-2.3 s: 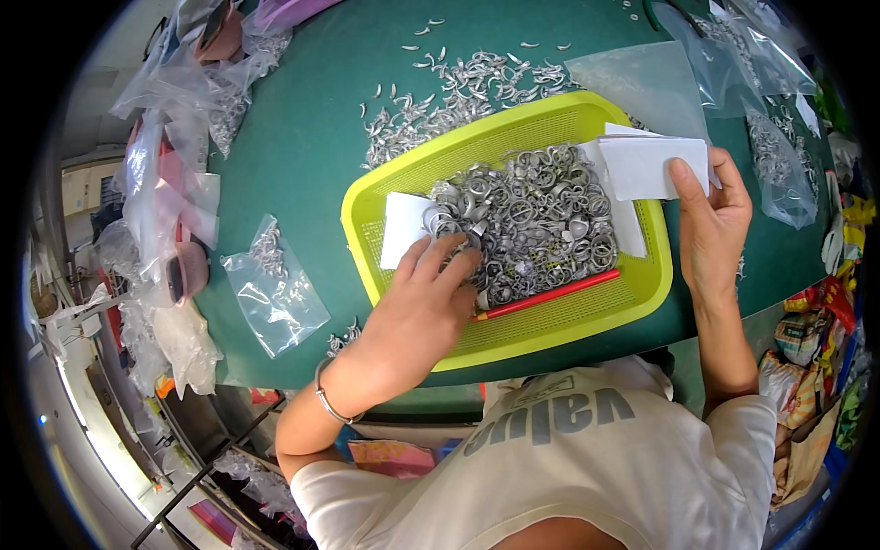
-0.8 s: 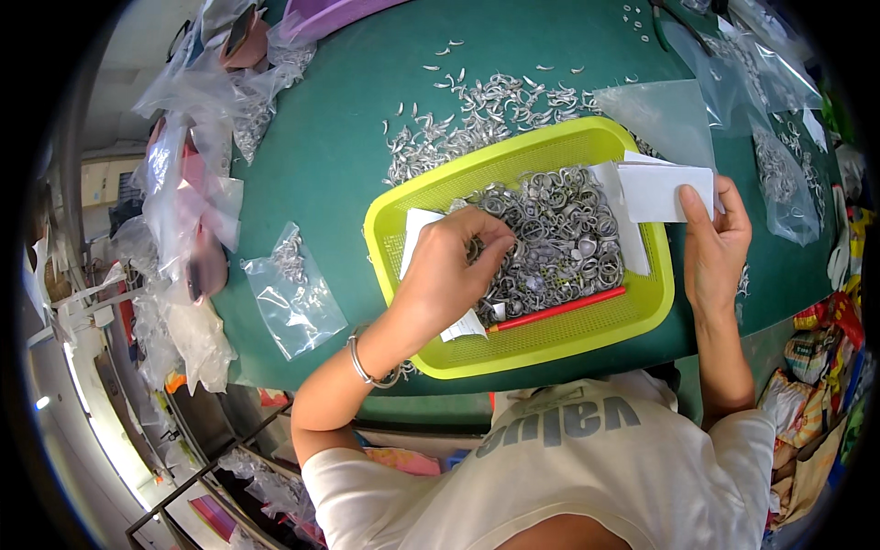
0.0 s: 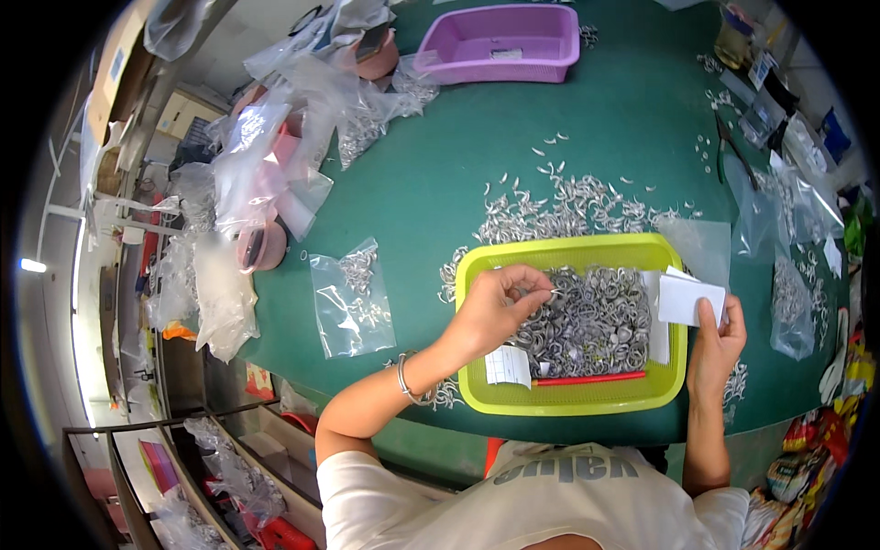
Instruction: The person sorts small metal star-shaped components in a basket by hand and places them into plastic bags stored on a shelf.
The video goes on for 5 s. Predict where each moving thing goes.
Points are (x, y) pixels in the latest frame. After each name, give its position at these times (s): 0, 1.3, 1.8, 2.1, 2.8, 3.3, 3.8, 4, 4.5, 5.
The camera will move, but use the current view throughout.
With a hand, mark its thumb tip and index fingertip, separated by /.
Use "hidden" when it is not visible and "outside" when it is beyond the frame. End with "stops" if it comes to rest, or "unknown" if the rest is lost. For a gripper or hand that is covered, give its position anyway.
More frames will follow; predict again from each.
stack of white cards with clear bag: (692, 298) (688, 296) (689, 296) (689, 295) (689, 295) (690, 295) (690, 296) (690, 296) (689, 296) (640, 332)
small bunch of silver rings: hidden hidden hidden hidden hidden (559, 286) (542, 279) (537, 281) (525, 285) (511, 289)
left hand: (544, 299)/(545, 294) (539, 358)/(570, 339) (546, 345)/(577, 330) (511, 357)/(547, 338) (576, 337)/(582, 329) (549, 295)/(562, 277) (547, 307)/(557, 298) (559, 313)/(570, 302) (570, 304)/(577, 299) (519, 292)/(534, 265)
right hand: (702, 301)/(706, 298) (702, 300)/(702, 292) (700, 299)/(701, 290) (704, 297)/(702, 288) (705, 297)/(704, 288) (707, 297)/(706, 287) (710, 299)/(706, 289) (710, 299)/(707, 289) (707, 299)/(704, 289) (647, 330)/(654, 316)

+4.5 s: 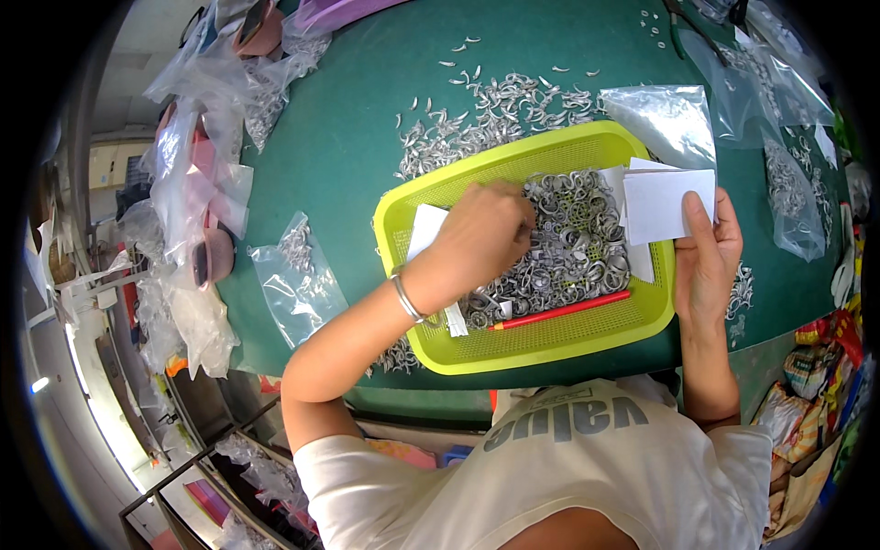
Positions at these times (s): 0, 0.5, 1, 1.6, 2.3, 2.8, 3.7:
stack of white cards with clear bag: (668, 202) (609, 258) (551, 306) stops
folded white paper slip: (426, 230) (426, 230) (426, 230) (426, 230) (426, 230) (467, 224) (532, 187)
printed paper slip: (455, 319) (455, 319) (455, 319) (455, 319) (476, 293) (483, 267) (575, 230)
small bunch of silver rings: (456, 221) (438, 232) (413, 285) (394, 324) (418, 315) (418, 306) (417, 306)
left hand: (524, 228)/(531, 221) (445, 234)/(461, 195) (373, 273)/(425, 247) (405, 326)/(418, 299) (424, 308)/(434, 281) (422, 298)/(428, 272) (421, 297)/(427, 273)
right hand: (694, 200)/(688, 188) (622, 247)/(629, 229) (526, 293)/(483, 246) (567, 263)/(554, 225) (554, 273)/(514, 238) (539, 232)/(507, 231) (572, 184)/(583, 166)

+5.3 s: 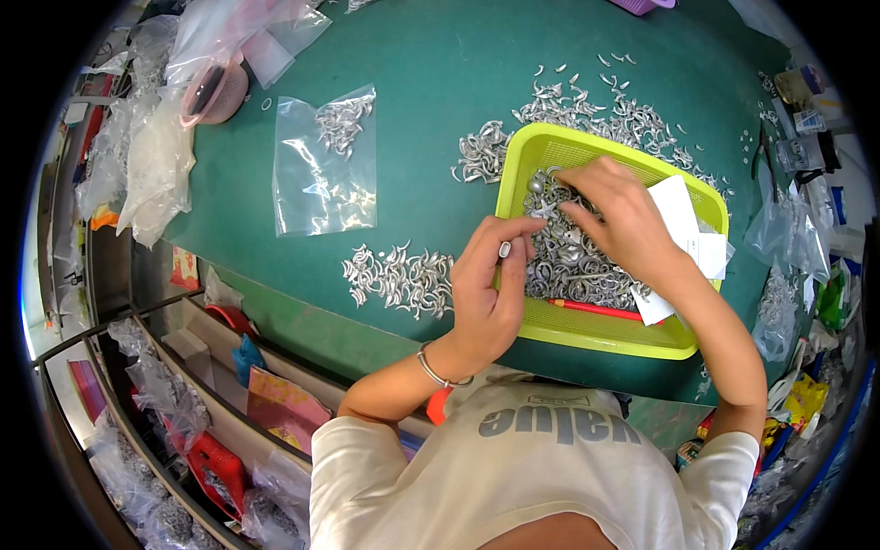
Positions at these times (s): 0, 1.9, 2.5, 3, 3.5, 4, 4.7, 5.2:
right hand: (576, 203)/(572, 182) (600, 219)/(599, 216) (573, 246)/(579, 230) (596, 283)/(595, 263) (598, 292)/(596, 265) (633, 249)/(632, 243) (625, 224)/(608, 236) (624, 267)/(614, 244)

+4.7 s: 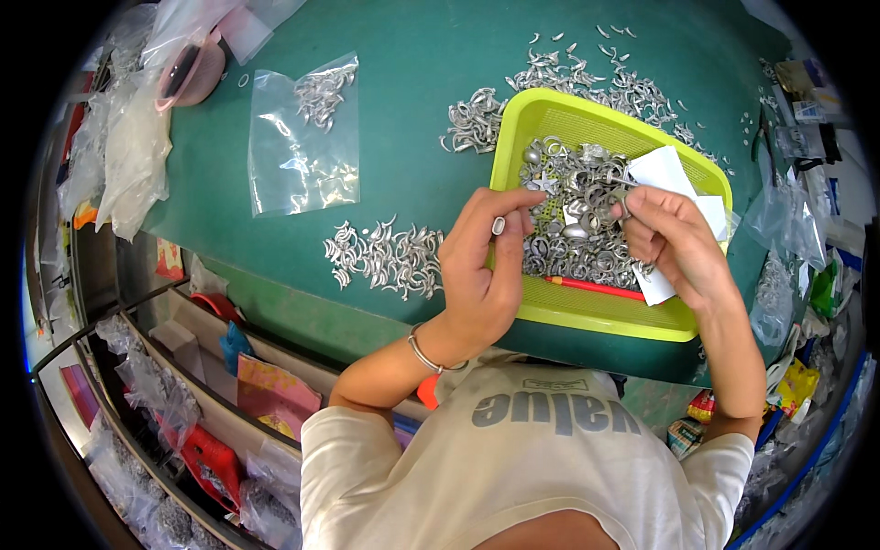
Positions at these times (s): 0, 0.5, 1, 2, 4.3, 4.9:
right hand: (630, 199)/(610, 212) (626, 245)/(616, 220) (632, 247)/(632, 230) (617, 235)/(609, 249) (582, 254)/(579, 240) (563, 240)/(570, 231)

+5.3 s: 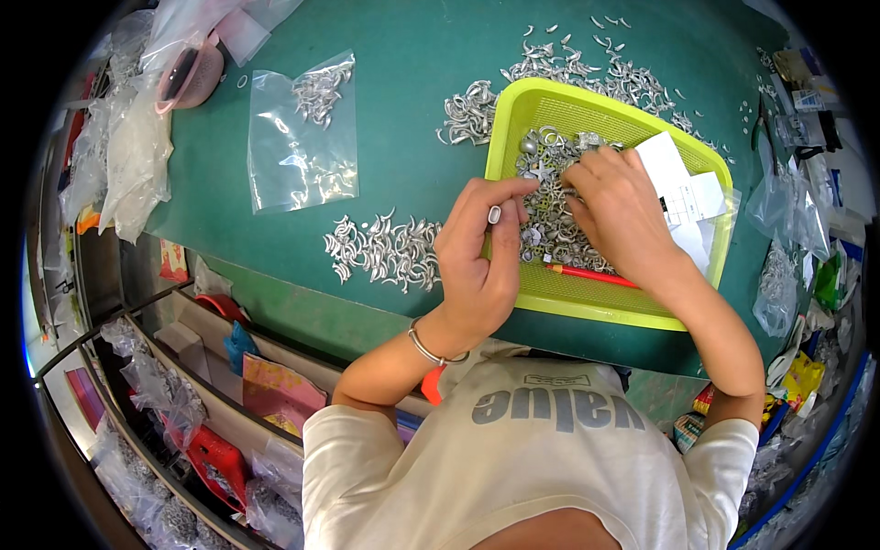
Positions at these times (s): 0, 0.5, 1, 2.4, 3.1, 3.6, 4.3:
folded white paper slip: (663, 165) (663, 165) (663, 165) (663, 165) (663, 165) (637, 173) (627, 250)
printed paper slip: (700, 198) (700, 198) (700, 198) (700, 198) (700, 198) (685, 199) (668, 201)
small bunch of silver rings: (494, 214) (492, 214) (491, 214) (486, 217) (476, 218) hidden hidden
right hand: (574, 205)/(570, 190) (562, 211)/(554, 194) (568, 212)/(556, 192) (618, 262)/(583, 216) (599, 256)/(582, 223) (658, 194)/(670, 192) (674, 216)/(692, 204)

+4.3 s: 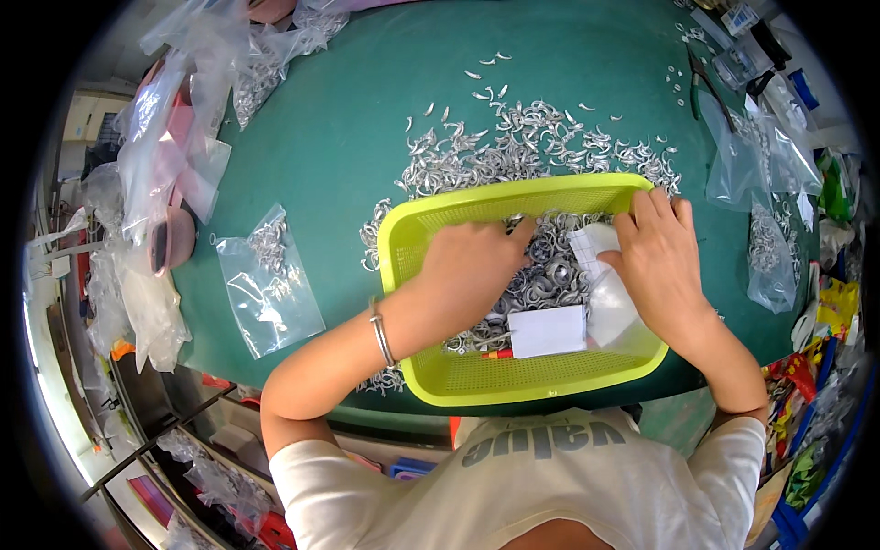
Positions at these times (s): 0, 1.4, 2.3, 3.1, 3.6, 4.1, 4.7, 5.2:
stack of white cards with clear bag: (613, 305) (595, 316) (597, 316) (593, 332) (595, 360) (596, 347) stops
printed paper slip: (593, 247) (628, 233) stops
left hand: (518, 264)/(526, 230) (535, 268)/(565, 233) (503, 308)/(539, 264) (505, 300)/(537, 262) (501, 304)/(536, 260) (511, 292)/(539, 259) (526, 284)/(540, 260) (532, 281)/(542, 260)
right hand: (610, 255)/(625, 236) (603, 362)/(603, 347) (606, 371)/(613, 347) (612, 328)/(600, 301) (628, 364)/(604, 334) (647, 346)/(643, 331) (630, 309)/(629, 300) (644, 251)/(643, 242)

